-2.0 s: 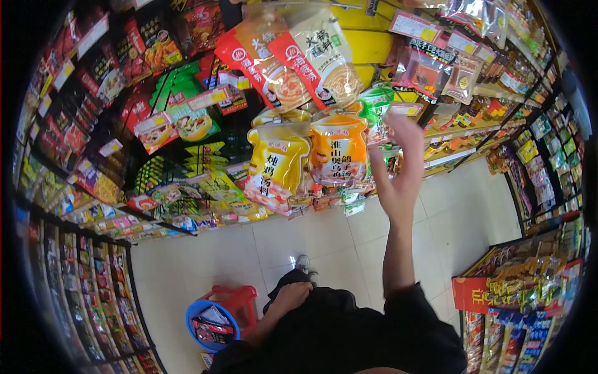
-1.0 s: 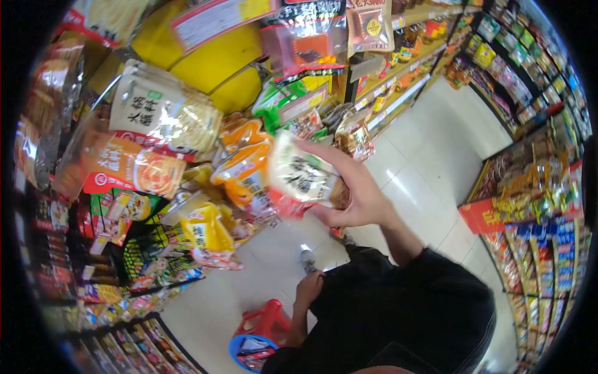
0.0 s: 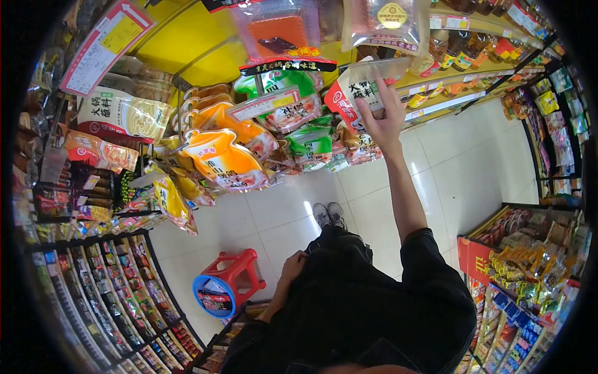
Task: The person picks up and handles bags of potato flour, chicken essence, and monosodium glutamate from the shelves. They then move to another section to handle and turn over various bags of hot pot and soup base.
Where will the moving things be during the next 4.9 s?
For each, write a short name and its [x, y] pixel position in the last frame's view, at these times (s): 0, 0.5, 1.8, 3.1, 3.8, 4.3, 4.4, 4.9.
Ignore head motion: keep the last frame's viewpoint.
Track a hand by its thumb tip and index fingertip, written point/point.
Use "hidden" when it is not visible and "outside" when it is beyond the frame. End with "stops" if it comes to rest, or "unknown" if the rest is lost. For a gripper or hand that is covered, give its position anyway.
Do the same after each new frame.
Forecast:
orange and red hot pot dipping sauce pouch: [100, 152] [100, 152] [95, 168] [364, 111] [349, 89] [341, 72] [342, 72] [343, 67]
left hand: [305, 258]/[305, 255] [293, 235]/[295, 232] [87, 186]/[91, 181] [325, 223]/[320, 225] [310, 221]/[307, 224] [314, 230]/[308, 229] [296, 233]/[291, 231] [90, 159]/[85, 153]
right hand: [358, 100]/[375, 74] [357, 93]/[370, 69] [375, 146]/[371, 133] [392, 107]/[388, 87] [372, 84]/[368, 68] [353, 69]/[350, 54] [364, 84]/[361, 69] [346, 166]/[338, 162]

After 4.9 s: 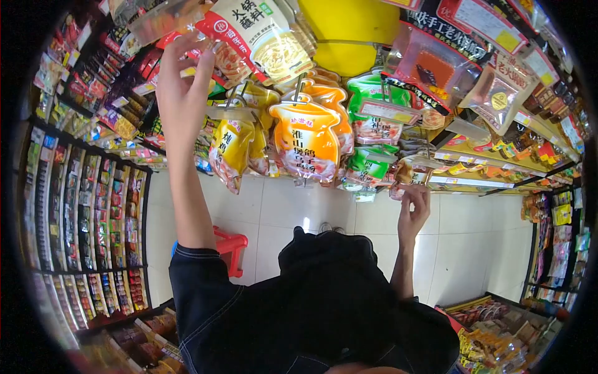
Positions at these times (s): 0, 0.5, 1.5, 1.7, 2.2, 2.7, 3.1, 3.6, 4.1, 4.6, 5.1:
cream and red hot pot dipping sauce pouch: [262, 39] [278, 35] [306, 100] [309, 79] [335, 42] [334, 45] [339, 50] [333, 39] [333, 48] [343, 48] [335, 41]
left hand: [210, 48]/[200, 40] [229, 22]/[225, 31] [298, 23]/outside [302, 8]/outside outside outside outside outside outside outside outside
right hand: [407, 193]/[403, 187] [401, 206]/[397, 201] [387, 211]/[382, 205] [386, 214]/[383, 207] [391, 208]/[387, 201] [391, 210]/[388, 204] [390, 213]/[387, 206] [392, 217]/[390, 207] stops

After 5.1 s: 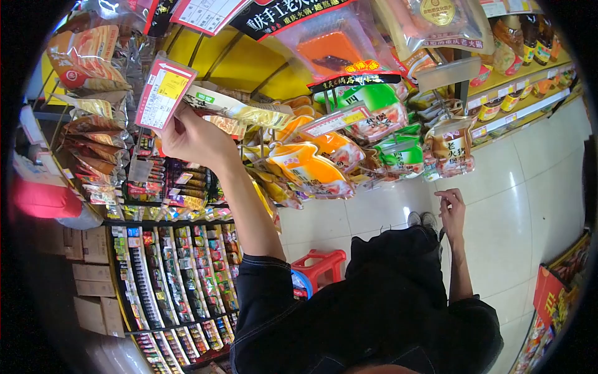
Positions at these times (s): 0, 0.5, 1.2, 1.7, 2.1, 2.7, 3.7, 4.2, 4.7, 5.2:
cream and red hot pot dipping sauce pouch: [234, 108] [239, 115] [245, 137] [233, 108] [238, 87] [253, 63] stops
orange and red hot pot dipping sauce pouch: [169, 148] [169, 148] [169, 148] [169, 148] [169, 148] [169, 148] [181, 180] [263, 200] [255, 126] [251, 99]
left hand: [173, 98]/[184, 93] [180, 84]/[177, 83] [179, 96]/[180, 81] [174, 89]/[166, 89] [191, 69]/[182, 62] [227, 111]/[197, 97] [162, 194]/[168, 186] [253, 233]/[239, 196] [343, 236]/[341, 227] [383, 245]/[386, 241]
right hand: [444, 201]/[438, 194] [443, 197]/[438, 192] [441, 194]/[435, 189] [442, 194]/[437, 189] [445, 193]/[440, 187] [447, 194]/[441, 189] [423, 196]/[415, 192] [283, 200]/[252, 182] [239, 106]/[206, 97] [239, 79]/[197, 82]

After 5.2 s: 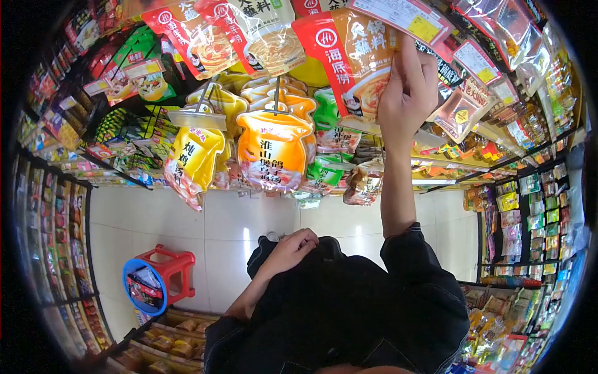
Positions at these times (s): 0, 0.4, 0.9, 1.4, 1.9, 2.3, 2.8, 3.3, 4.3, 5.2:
orange and red hot pot dipping sauce pouch: [350, 64] [344, 52] [332, 35] [340, 38] stops
black-topped clear bag of red hot pot base: [443, 75] [443, 75] [443, 75] [443, 75] [443, 75] [443, 75] [422, 93] [433, 169] [404, 162] [389, 111]
left hand: [313, 245]/[315, 242] [278, 231]/[281, 230] [236, 261]/[241, 262] [244, 260]/[247, 261] [252, 238]/[253, 239] [240, 256]/[242, 257] [244, 254]/[247, 255] [250, 233]/[252, 233] [416, 138]/[415, 131] [402, 127]/[409, 112]
right hand: [396, 60]/[399, 33] [383, 47]/[379, 23] [366, 37]/[368, 14] [457, 134]/[457, 124] [433, 167]/[432, 160] [459, 117]/[473, 103] [454, 93]/[462, 83] [470, 146]/[465, 130] [427, 150]/[422, 146] [485, 131]/[492, 125]

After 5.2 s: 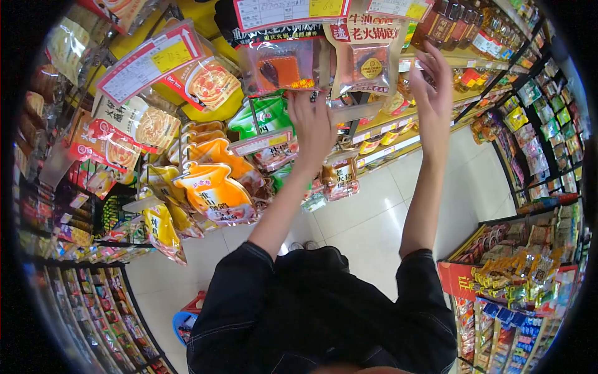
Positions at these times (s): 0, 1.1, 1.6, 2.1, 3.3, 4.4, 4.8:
tan beef tallow hot pot base packet: [365, 56] [361, 176] [350, 135] [334, 107] [260, 144] stops
tan beef tallow hot pot base packet: hidden [350, 64] [350, 64] [350, 64] [378, 57] [204, 95] [205, 96]
left hand: [326, 111]/[324, 93] [330, 156]/[336, 149] [337, 110]/[331, 106] [328, 118]/[318, 94] [277, 255]/[281, 252] [179, 106]/[159, 76] [178, 112]/[161, 78]
right hand: [411, 69]/[423, 55] [375, 168]/[374, 151] [361, 128]/[359, 117] [347, 108]/[352, 95] [352, 52]/[400, 19] [197, 117]/[184, 64] [191, 121]/[185, 63]

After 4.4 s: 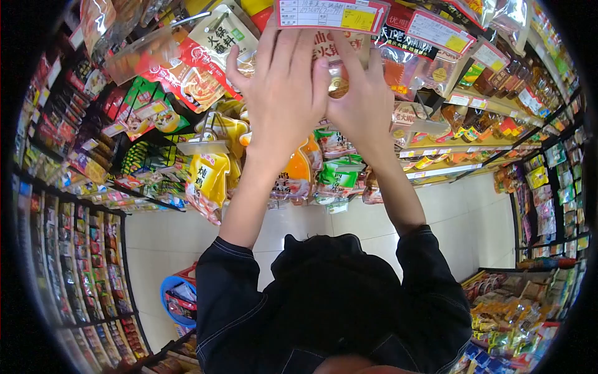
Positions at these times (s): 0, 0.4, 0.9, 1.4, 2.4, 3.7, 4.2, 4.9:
tan beef tallow hot pot base packet: [335, 64] [340, 64] [340, 65] [315, 54] [335, 58] hidden hidden hidden
black-topped clear bag of red hot pot base: [400, 58] [400, 58] [400, 58] [400, 58] [423, 95] [341, 75] [331, 61] [315, 64]
left hand: [319, 61]/[313, 27] [319, 66]/[320, 29] [313, 61]/[318, 32] [305, 46]/[300, 26] [322, 65]/[321, 29] [317, 45]/[313, 22] [310, 34]/[303, 21] [245, 86]/[218, 85]
right hand: [320, 80]/[336, 30] [317, 80]/[349, 30] [320, 81]/[349, 35] [314, 63]/[326, 28] [448, 72]/[435, 59] [361, 45]/[349, 44] [358, 44]/[368, 35] [361, 171]/[355, 167]

